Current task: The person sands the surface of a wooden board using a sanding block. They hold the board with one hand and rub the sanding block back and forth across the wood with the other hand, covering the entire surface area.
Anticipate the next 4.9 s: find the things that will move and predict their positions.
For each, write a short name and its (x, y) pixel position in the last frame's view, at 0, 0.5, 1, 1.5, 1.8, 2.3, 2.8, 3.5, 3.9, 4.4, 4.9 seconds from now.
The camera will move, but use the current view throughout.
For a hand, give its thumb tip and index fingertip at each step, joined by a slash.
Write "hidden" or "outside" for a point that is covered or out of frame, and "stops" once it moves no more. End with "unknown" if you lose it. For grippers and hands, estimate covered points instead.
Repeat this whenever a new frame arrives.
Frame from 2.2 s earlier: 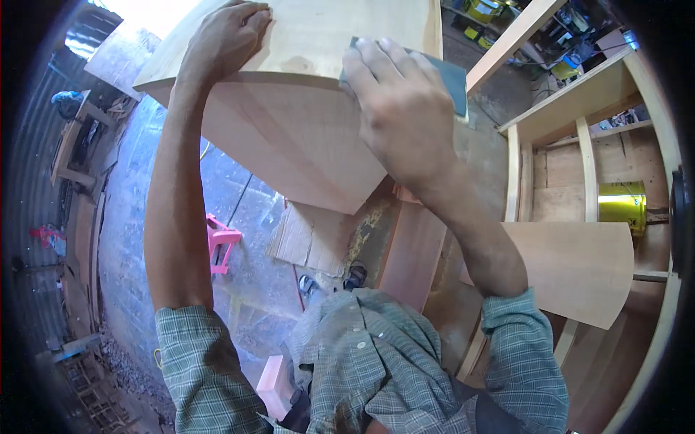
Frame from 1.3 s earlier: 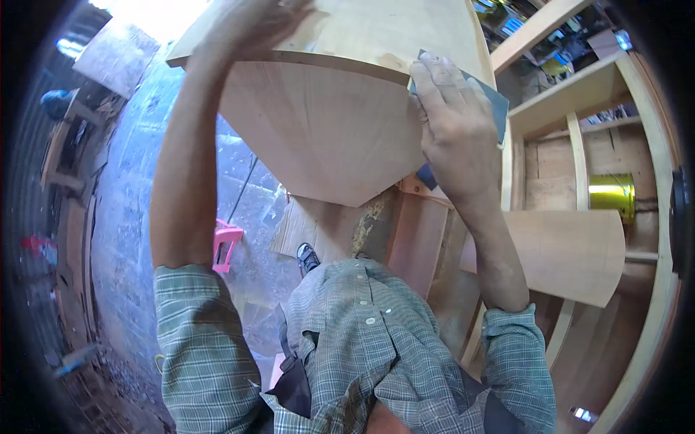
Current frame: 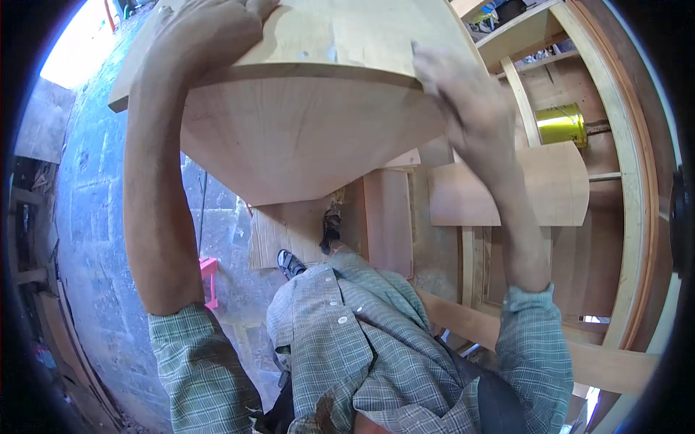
gray-green sandpaper sheet: (445, 74) (440, 104) (507, 109) (455, 94) (449, 93) (447, 56) (438, 99) (450, 112) (474, 83) (439, 77) (410, 40)
left hand: (267, 15)/(256, 15) (225, 16)/outside (213, 20)/outside (262, 11)/(246, 5) (264, 17)/(250, 5) (214, 21)/outside (238, 14)/outside (232, 4)/outside (227, 0)/outside outside (234, 3)/outside
right hand: (418, 95)/(412, 69) (410, 114)/(400, 90) (483, 137)/(488, 105) (430, 106)/(427, 77) (422, 103)/(419, 76) (437, 73)/(432, 53) (427, 129)/(421, 108) (430, 133)/(426, 103) (487, 131)/(486, 98) (440, 99)/(418, 77) (413, 63)/(391, 37)

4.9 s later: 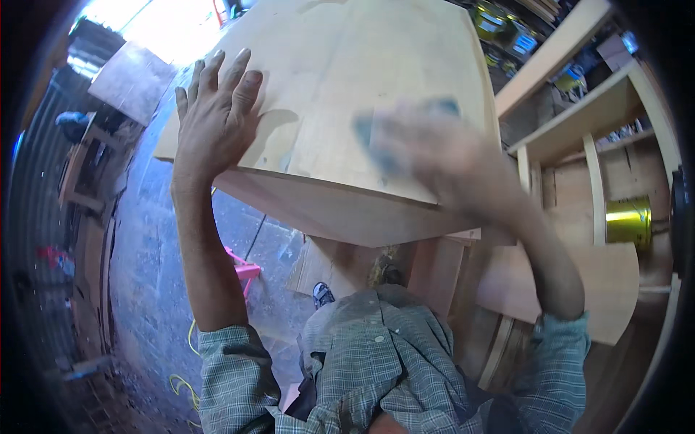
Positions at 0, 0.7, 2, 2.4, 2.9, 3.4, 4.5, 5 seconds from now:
gray-green sandpaper sheet: (407, 136) (476, 123) (490, 127) (496, 148) (511, 91) (493, 95) (536, 139) (488, 85)
left hand: (253, 84)/(237, 55) (439, 138)/(433, 84) (381, 100)/(353, 84) (367, 97)/(341, 83) (368, 98)/(350, 84) (387, 101)/(365, 81) (378, 98)/(351, 75) (381, 103)/(354, 78)
right hand: (407, 164)/(384, 132) (474, 140)/(465, 116) (490, 129)/(484, 118) (497, 151)/(489, 140) (495, 103)/(492, 84) (490, 105)/(479, 88) (535, 142)/(533, 128) (499, 107)/(490, 95)

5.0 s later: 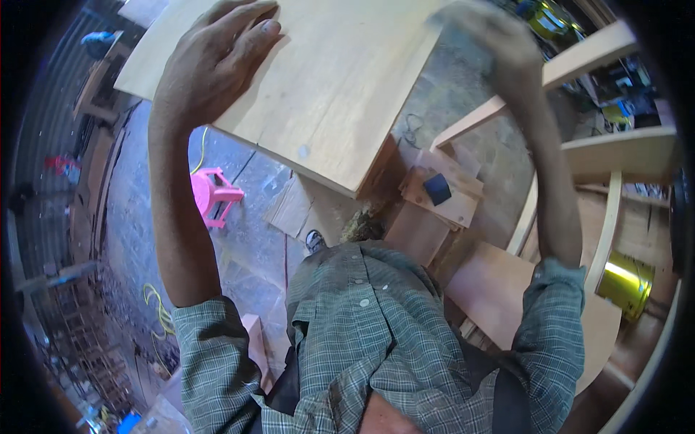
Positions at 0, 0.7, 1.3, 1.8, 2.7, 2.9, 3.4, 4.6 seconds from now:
gray-green sandpaper sheet: (462, 27) (436, 174) (433, 175) (468, 148) (461, 7) (455, 29) outside outside
left hand: (271, 29)/(265, 7) (282, 28)/(290, 6) (280, 29)/(288, 8) (284, 26)/(290, 9) outside outside outside outside
right hand: (476, 58)/(463, 39) (386, 170)/(466, 97) (390, 97)/(467, 74) (426, 84)/(497, 62) (462, 17)/outside (452, 22)/outside outside outside

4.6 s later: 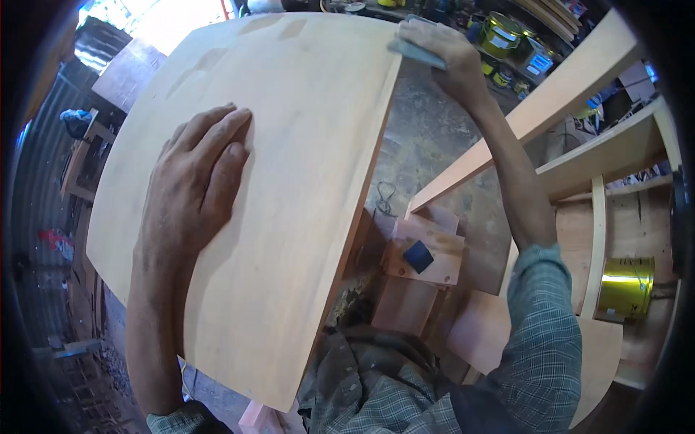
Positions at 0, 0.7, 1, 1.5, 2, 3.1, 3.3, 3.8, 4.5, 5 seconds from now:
gray-green sandpaper sheet: (418, 51) (407, 95) (410, 140) (402, 93) (371, 274) (351, 329) (352, 297) (377, 202) (345, 340) (399, 150)
left hand: (238, 145)/(243, 116) (241, 146)/(245, 115) (239, 149)/(243, 119) (237, 146)/(244, 118) (240, 142)/(240, 114) (242, 140)/(251, 128) (241, 140)/(251, 130) (238, 144)/(247, 139) (236, 146)/(240, 142) (241, 141)/(246, 117)
right hand: (421, 57)/(401, 39) (416, 83)/(393, 64) (399, 146)/(380, 131) (393, 127)/(377, 113) (362, 232)/(348, 212) (386, 257)/(356, 241) (375, 233)/(336, 213) (367, 244)/(337, 226) (364, 286)/(330, 276) (396, 165)/(376, 146)

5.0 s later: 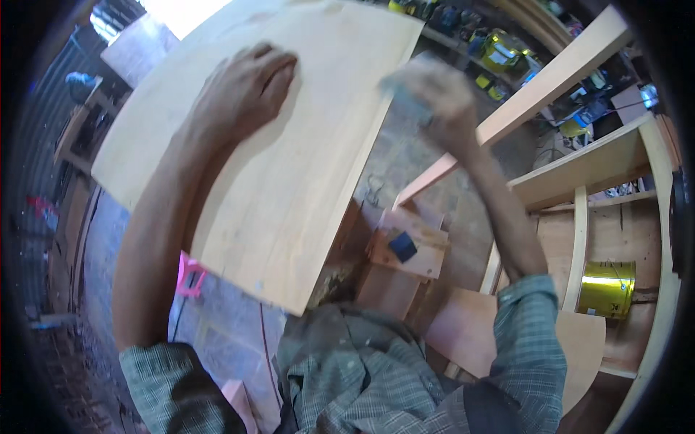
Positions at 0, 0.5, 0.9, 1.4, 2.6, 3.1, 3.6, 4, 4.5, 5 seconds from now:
gray-green sandpaper sheet: (410, 95) (407, 62) (422, 39) (402, 91) (428, 231) (352, 368) (635, 287) (405, 216) (402, 110) (456, 63)
left hand: (287, 70)/(291, 57) (278, 73)/(283, 59) (283, 69)/(288, 55) (279, 71)/(285, 57) (282, 80)/(285, 67) (307, 385)/(310, 366) (153, 208)/(177, 114) (214, 108)/(208, 70) (205, 114)/(201, 68) (195, 125)/(192, 96)
right hand: (406, 109)/(394, 89) (403, 78)/(388, 61) (419, 50)/(407, 30) (397, 84)/(382, 68) (429, 248)/(425, 223) (373, 369)/(387, 328) (627, 262)/(634, 291) (644, 285)/(627, 293) (491, 83)/(472, 79) (483, 40)/(474, 53)

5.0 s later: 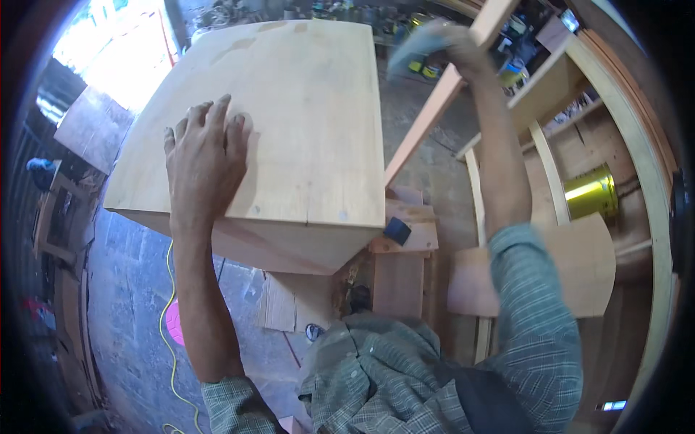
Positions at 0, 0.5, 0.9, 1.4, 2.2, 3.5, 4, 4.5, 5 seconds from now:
gray-green sandpaper sheet: (413, 49) (398, 30) (381, 38) (424, 32) hidden (219, 159) (132, 169) (230, 391) (477, 209)
left hand: (236, 120)/(222, 101) (232, 124)/(220, 110) (232, 123)/(222, 111) (232, 126)/(232, 100) (402, 235)/(403, 207) (315, 375)/(318, 378) (296, 375)/(302, 376) (220, 367)/(192, 344) (421, 201)/(427, 172)
right hand: (429, 26)/(424, 37) (416, 18)/(409, 18) (397, 58)/(398, 58) (414, 34)/(417, 33) (410, 264)/(413, 264) (236, 51)/(243, 57) (113, 106)/(122, 112) (262, 402)/(258, 401) (454, 269)/(470, 178)

